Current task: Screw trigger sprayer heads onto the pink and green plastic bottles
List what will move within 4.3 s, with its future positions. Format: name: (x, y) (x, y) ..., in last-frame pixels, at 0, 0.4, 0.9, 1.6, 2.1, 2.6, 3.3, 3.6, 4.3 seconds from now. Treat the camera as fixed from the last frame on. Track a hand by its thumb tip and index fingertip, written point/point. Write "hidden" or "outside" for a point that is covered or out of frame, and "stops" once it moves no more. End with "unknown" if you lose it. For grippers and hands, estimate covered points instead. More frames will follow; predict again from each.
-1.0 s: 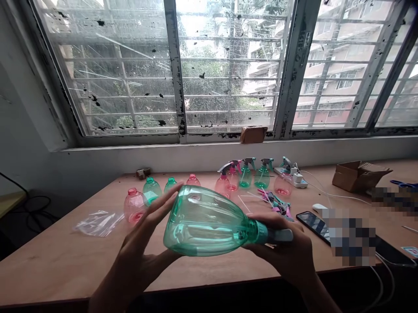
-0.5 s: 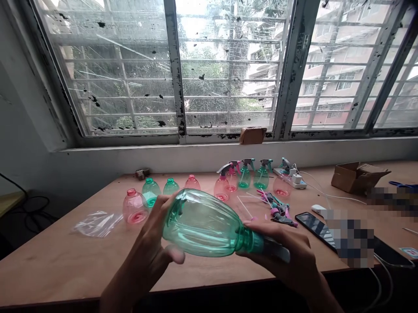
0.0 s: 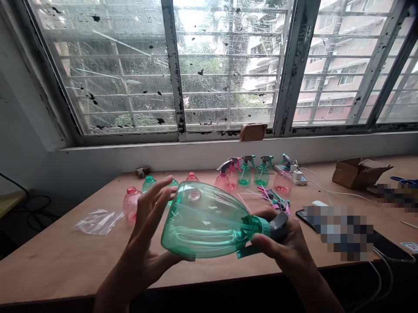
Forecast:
translucent green plastic bottle: (204, 221) (204, 224) (210, 241) (209, 225) (211, 222) (211, 214) (211, 226) (209, 222) (213, 235)
grey and teal trigger sprayer head: (273, 228) (274, 232) (274, 226) (277, 229) (271, 218) (274, 217) (273, 220) (264, 218) (279, 228)
left hand: (191, 250)/(170, 195) (192, 278)/(174, 192) (205, 251)/(176, 193) (182, 269)/(187, 190) (198, 258)/(180, 192) (203, 258)/(183, 188) (196, 288)/(179, 192) (200, 255)/(181, 193) (177, 304)/(174, 201)
right hand: (247, 236)/(244, 229) (239, 245)/(244, 225) (254, 241)/(246, 233) (242, 242)/(245, 227) (246, 228)/(243, 219) (246, 227)/(245, 219) (248, 235)/(243, 224) (247, 228)/(239, 226) (252, 244)/(248, 224)

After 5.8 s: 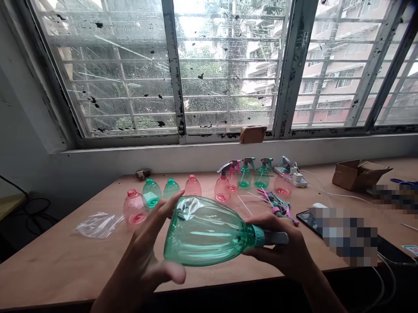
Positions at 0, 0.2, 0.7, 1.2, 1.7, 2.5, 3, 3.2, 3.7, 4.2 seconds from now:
translucent green plastic bottle: (208, 231) (207, 231) (211, 227) (212, 235) (214, 231) (216, 234) (215, 226) (215, 227) (210, 223) (202, 220)
grey and teal trigger sprayer head: (270, 237) (268, 232) (272, 231) (279, 233) (275, 226) (275, 227) (276, 227) (280, 231) (273, 240) (262, 236)
left hand: (171, 283)/(177, 196) (193, 290)/(178, 195) (189, 254)/(179, 199) (184, 268)/(177, 207) (186, 254)/(179, 204) (191, 256)/(177, 202) (185, 248)/(185, 206) (182, 247)/(183, 205) (178, 248)/(184, 198) (179, 255)/(173, 198)
right hand: (238, 255)/(241, 230) (237, 247)/(240, 228) (244, 248)/(245, 228) (253, 256)/(249, 233) (251, 239)/(246, 229) (255, 247)/(251, 232) (245, 238)/(248, 225) (247, 251)/(250, 227) (242, 251)/(244, 227) (240, 249)/(243, 225)

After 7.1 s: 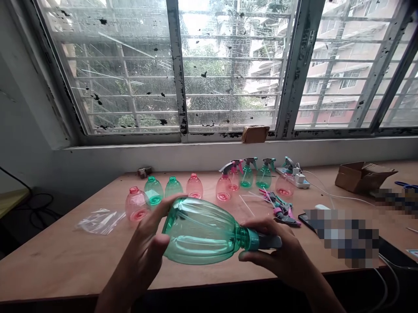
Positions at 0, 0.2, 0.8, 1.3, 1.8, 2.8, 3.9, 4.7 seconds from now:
translucent green plastic bottle: (202, 231) (201, 231) (204, 229) (209, 231) (213, 234) (206, 228) (207, 214) (208, 214)
grey and teal trigger sprayer head: (265, 242) (261, 241) (263, 236) (270, 229) (265, 229) (265, 232) (266, 238) (266, 234)
left hand: (158, 235)/(187, 205) (160, 231)/(188, 202) (169, 230)/(184, 196) (196, 271)/(183, 195) (196, 259)/(190, 212) (185, 245)/(182, 200) (205, 233)/(188, 196) (207, 237)/(189, 194)
right hand: (237, 258)/(238, 232) (234, 249)/(236, 231) (236, 245)/(237, 227) (248, 244)/(243, 226) (253, 230)/(246, 227) (251, 237)/(241, 233) (236, 245)/(241, 223) (235, 244)/(238, 213)

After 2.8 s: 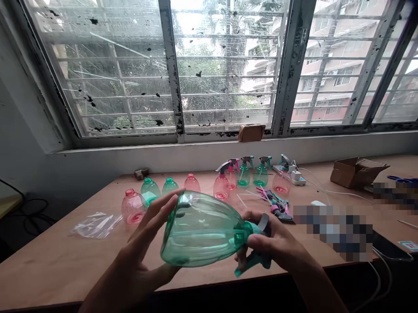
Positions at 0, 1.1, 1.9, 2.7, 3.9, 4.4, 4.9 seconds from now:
translucent green plastic bottle: (202, 229) (203, 215) (204, 215) (197, 221) (200, 249) (195, 222) (200, 218)
grey and teal trigger sprayer head: (261, 231) (263, 237) (262, 233) (256, 240) (258, 236) (257, 242) (259, 231)
left hand: (182, 246)/(177, 202) (201, 234)/(184, 197) (203, 238)/(185, 195) (170, 234)/(173, 189) outside/(166, 221) (160, 245)/(174, 187) (183, 244)/(174, 193)
right hand: (247, 237)/(238, 232) (232, 245)/(238, 222) (232, 244)/(235, 212) (227, 254)/(229, 216) (248, 246)/(234, 230) (224, 255)/(232, 229) (235, 238)/(238, 227)

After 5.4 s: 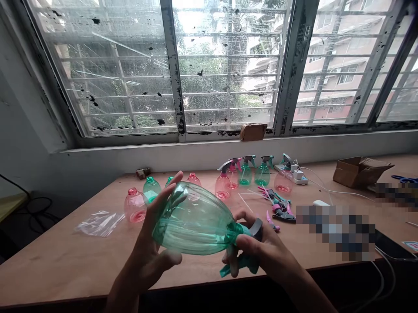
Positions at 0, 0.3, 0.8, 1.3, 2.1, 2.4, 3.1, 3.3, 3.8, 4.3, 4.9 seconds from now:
translucent green plastic bottle: (195, 220) (200, 221) (201, 218) (201, 223) (207, 216) (203, 218) (204, 218) (204, 218) (204, 218) (202, 215) (200, 218)
grey and teal trigger sprayer head: (251, 235) (260, 237) (263, 239) (263, 241) (269, 237) (266, 243) (264, 231) (263, 229) (259, 229) (259, 236) (253, 239)
left hand: (179, 259)/(176, 186) (183, 248)/(177, 186) (185, 244)/(182, 188) (188, 249)/(179, 188) (200, 248)/(184, 188) (197, 251)/(183, 189) (196, 253)/(180, 191) (198, 253)/(179, 191) (203, 256)/(183, 191) (183, 228)/(186, 184) (173, 225)/(187, 190)
right hand: (237, 237)/(231, 231) (224, 255)/(238, 228) (231, 245)/(240, 225) (233, 249)/(239, 226) (236, 248)/(244, 224) (242, 251)/(242, 226) (239, 243)/(237, 219) (239, 237)/(236, 221) (245, 227)/(233, 219) (230, 247)/(229, 212) (232, 243)/(230, 225)

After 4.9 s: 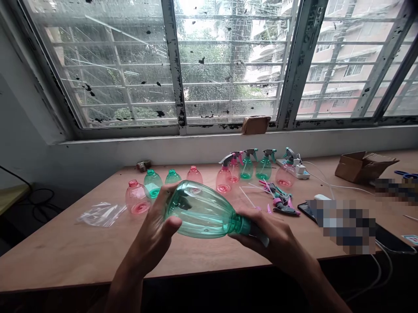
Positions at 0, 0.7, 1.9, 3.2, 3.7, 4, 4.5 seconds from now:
translucent green plastic bottle: (201, 210) (201, 213) (197, 222) (195, 215) (201, 218) (210, 226) (207, 220)
grey and teal trigger sprayer head: (255, 231) (261, 228) (257, 228) (263, 235) (264, 229) (284, 226) (279, 226)
left hand: (174, 217)/(188, 182) (203, 247)/(181, 177) (184, 259)/(175, 187) (163, 243)/(182, 187) (170, 226)/(189, 181) (193, 265)/(183, 178) (177, 236)/(188, 181)
right hand: (234, 235)/(232, 217) (235, 242)/(239, 215) (240, 233)/(229, 213) (243, 241)/(242, 222) (247, 240)/(247, 224) (263, 243)/(260, 212) (258, 243)/(254, 214)

